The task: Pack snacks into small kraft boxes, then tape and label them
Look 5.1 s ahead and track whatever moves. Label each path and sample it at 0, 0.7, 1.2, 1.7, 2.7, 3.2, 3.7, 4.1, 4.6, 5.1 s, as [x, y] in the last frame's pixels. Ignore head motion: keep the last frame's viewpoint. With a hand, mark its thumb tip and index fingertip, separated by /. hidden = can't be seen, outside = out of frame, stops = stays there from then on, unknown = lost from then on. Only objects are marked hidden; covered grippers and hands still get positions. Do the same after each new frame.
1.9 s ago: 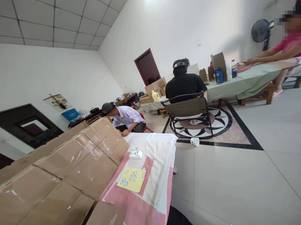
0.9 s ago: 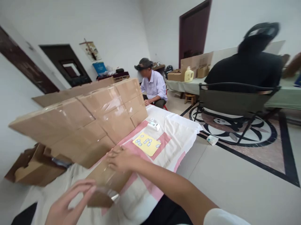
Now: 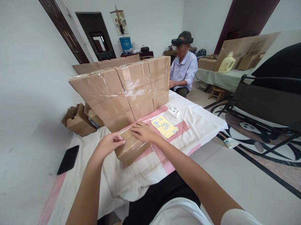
small closed kraft box: [132, 146] [133, 145] [131, 144] [127, 141] [124, 153] [122, 159] [123, 159] [125, 155] [135, 145] [147, 136]
small blue-edged white label: hidden hidden hidden hidden hidden hidden hidden [174, 131] [150, 143] [152, 139]
left hand: [125, 141]/[121, 142] [126, 141]/[119, 140] [123, 138]/[122, 135] [121, 136]/[121, 136] [119, 135]/[120, 135] [118, 135]/[119, 135] [117, 135]/[118, 136] [118, 136]/[119, 136] stops
right hand: [134, 134]/[130, 130] [134, 134]/[130, 130] [133, 134]/[129, 131] [134, 198]/[135, 194] [176, 133]/[175, 134] [178, 136]/[176, 136] [178, 137]/[173, 135] [174, 133]/[173, 130] [151, 143]/[152, 138] [150, 138]/[151, 137]

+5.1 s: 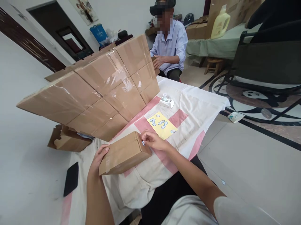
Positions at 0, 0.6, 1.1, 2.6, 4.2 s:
small closed kraft box: [125, 154] [125, 154] [124, 154] [135, 155] [162, 76]
small blue-edged white label: [144, 143] [143, 143] [144, 143] hidden [162, 79]
right hand: [142, 143]/[144, 140] [144, 142]/[145, 139] [146, 153]/[142, 143] [151, 135]/[152, 139] [172, 76]/[171, 77]

